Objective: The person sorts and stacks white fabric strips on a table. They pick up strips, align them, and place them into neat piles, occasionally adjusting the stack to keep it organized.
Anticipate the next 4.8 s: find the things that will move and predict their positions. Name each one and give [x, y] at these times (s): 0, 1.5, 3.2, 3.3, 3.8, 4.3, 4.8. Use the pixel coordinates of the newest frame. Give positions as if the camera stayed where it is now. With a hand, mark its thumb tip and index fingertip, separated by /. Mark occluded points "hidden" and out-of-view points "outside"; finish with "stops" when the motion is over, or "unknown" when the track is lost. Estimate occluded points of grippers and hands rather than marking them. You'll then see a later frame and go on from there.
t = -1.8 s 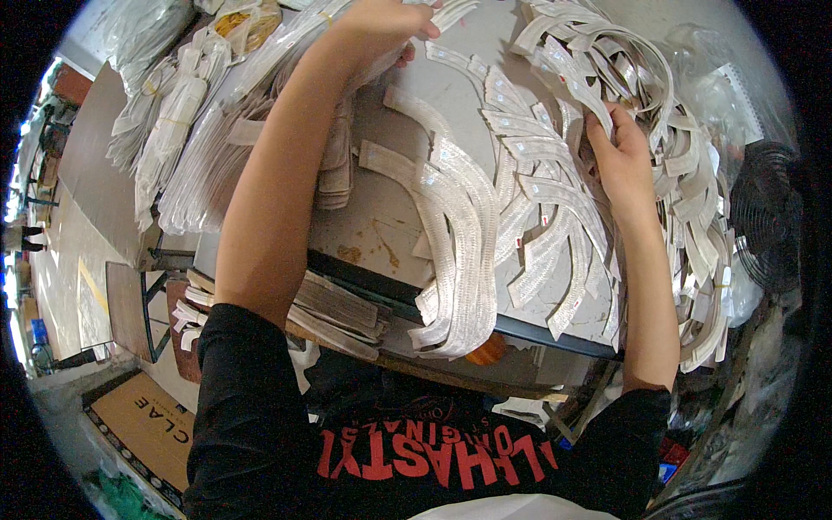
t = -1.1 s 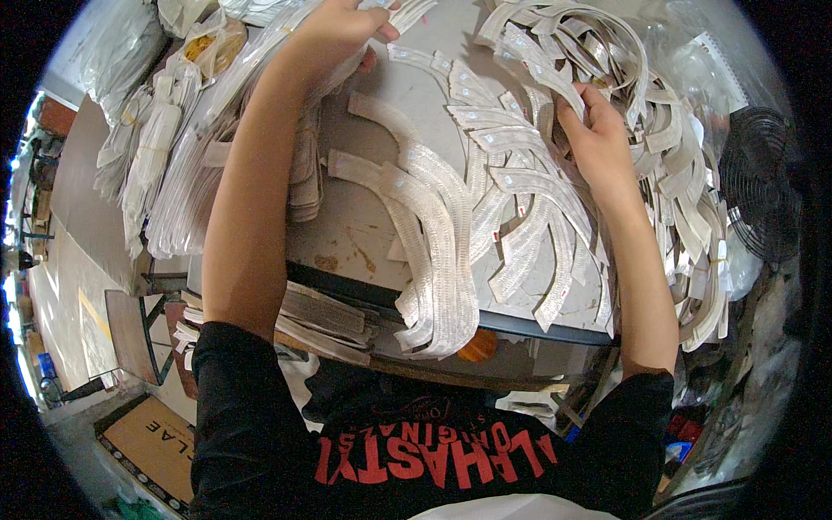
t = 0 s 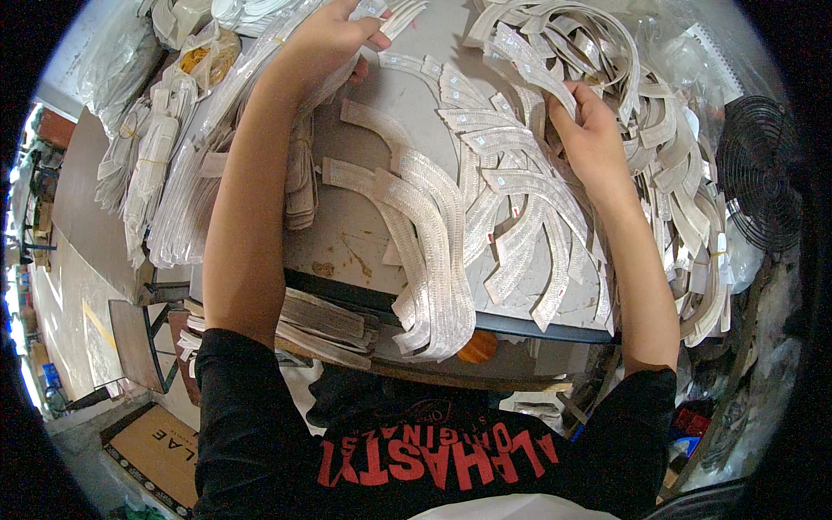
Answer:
bunch of white fabric strips: [328, 82] [333, 78] [304, 69] [308, 67] [313, 70] stops
curved white fabric strip: [542, 73] [520, 98] stops
left hand: [367, 30]/[352, 10] [383, 37]/[367, 3] [292, 6]/outside [300, 9]/outside outside stops
right hand: [547, 103]/[548, 100] [538, 187]/[548, 156] [533, 194]/[543, 156] stops

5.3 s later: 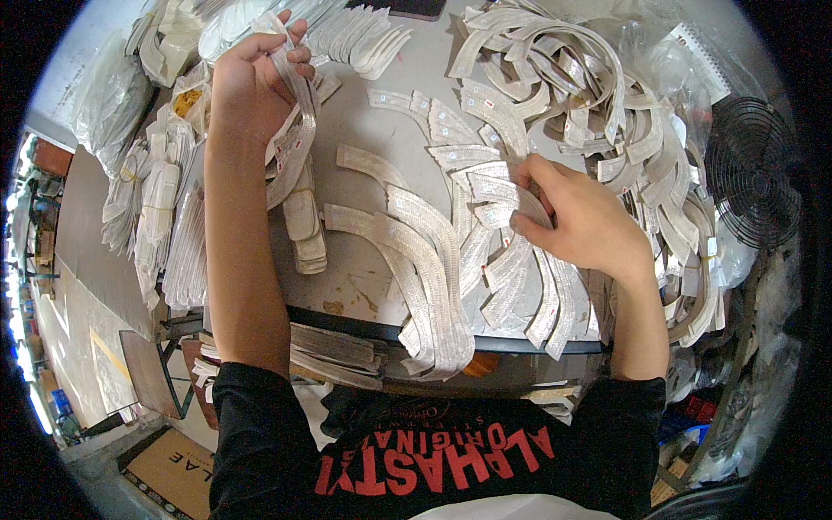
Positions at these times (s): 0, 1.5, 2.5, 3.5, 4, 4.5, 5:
left hand: [275, 38]/[291, 16] [277, 41]/[296, 32] [278, 41]/[291, 28] [271, 39]/[285, 19] [275, 39]/[288, 18] [289, 38]/[295, 20] [305, 43]/[302, 26]
right hand: [522, 220]/[526, 182] [525, 219]/[528, 181] [523, 222]/[529, 183] [523, 219]/[526, 164] stops

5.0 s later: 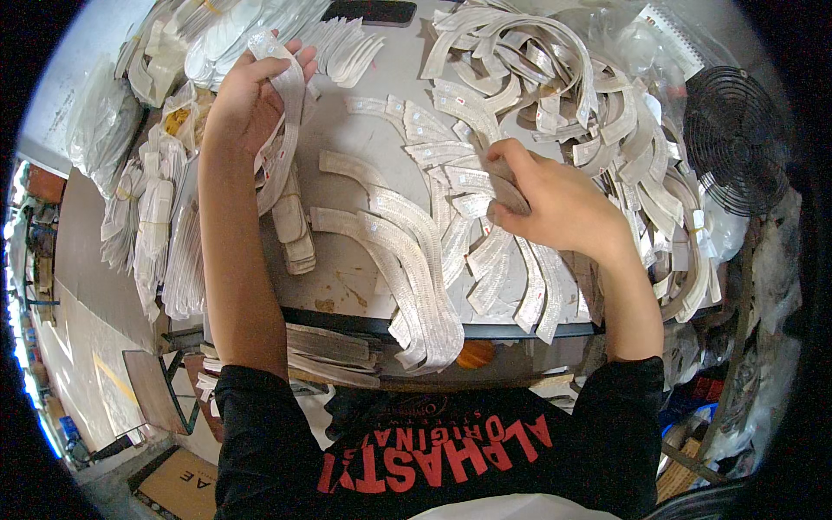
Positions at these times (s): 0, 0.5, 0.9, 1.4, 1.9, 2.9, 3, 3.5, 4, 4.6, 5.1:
curved white fabric strip: [507, 191] [507, 191] [507, 192] [512, 175] stops
right hand: [500, 209]/[498, 155] [502, 208]/[500, 156] [502, 206]/[498, 155] [508, 194]/[502, 154] [509, 195]/[501, 155] [512, 195]/[501, 152] [512, 195]/[501, 153] [510, 194]/[500, 152] [510, 195]/[503, 155] [517, 194]/[503, 151] [528, 178]/[514, 145]

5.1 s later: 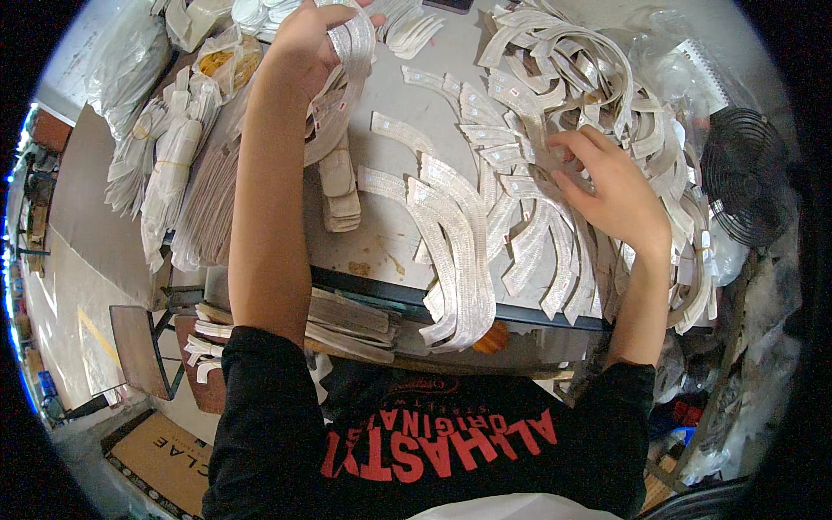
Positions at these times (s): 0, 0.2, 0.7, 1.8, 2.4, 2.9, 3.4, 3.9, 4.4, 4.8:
right hand: [564, 175]/[556, 143] [558, 172]/[553, 149] [457, 275]/[464, 229] [534, 156]/[531, 138] [529, 158]/[518, 131] stops

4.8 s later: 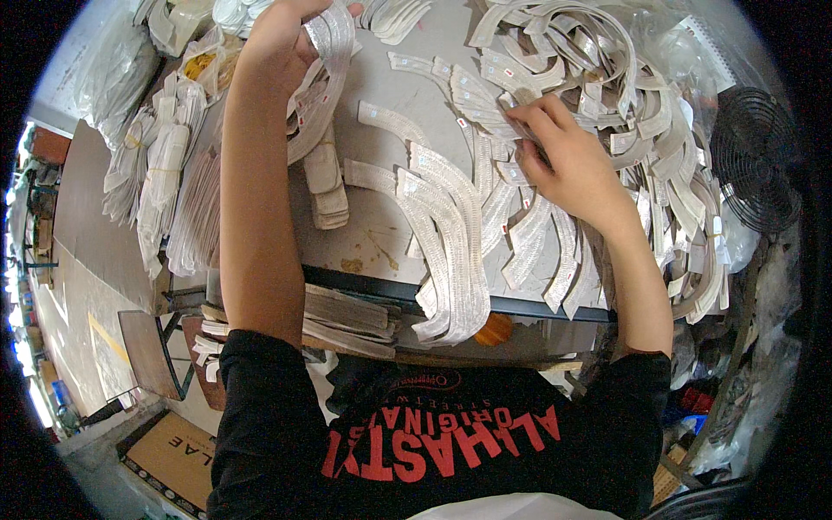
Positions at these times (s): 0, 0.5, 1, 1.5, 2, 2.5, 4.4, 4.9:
tangled bundle of white fabric strips: [567, 40] [567, 40] [567, 40] [567, 40] [567, 40] [567, 40] [613, 55] [602, 50]
left hand: [321, 3]/outside [322, 4]/outside [329, 16]/outside [349, 13]/outside [335, 16]/outside [338, 13]/outside [338, 15]/[340, 2] [343, 14]/outside
right hand: [527, 147]/[516, 113] [526, 148]/[516, 114] [526, 148]/[514, 114] [528, 147]/[515, 116] [531, 148]/[514, 112] [588, 90]/[575, 66] [618, 11]/[613, 10] [621, 3]/outside

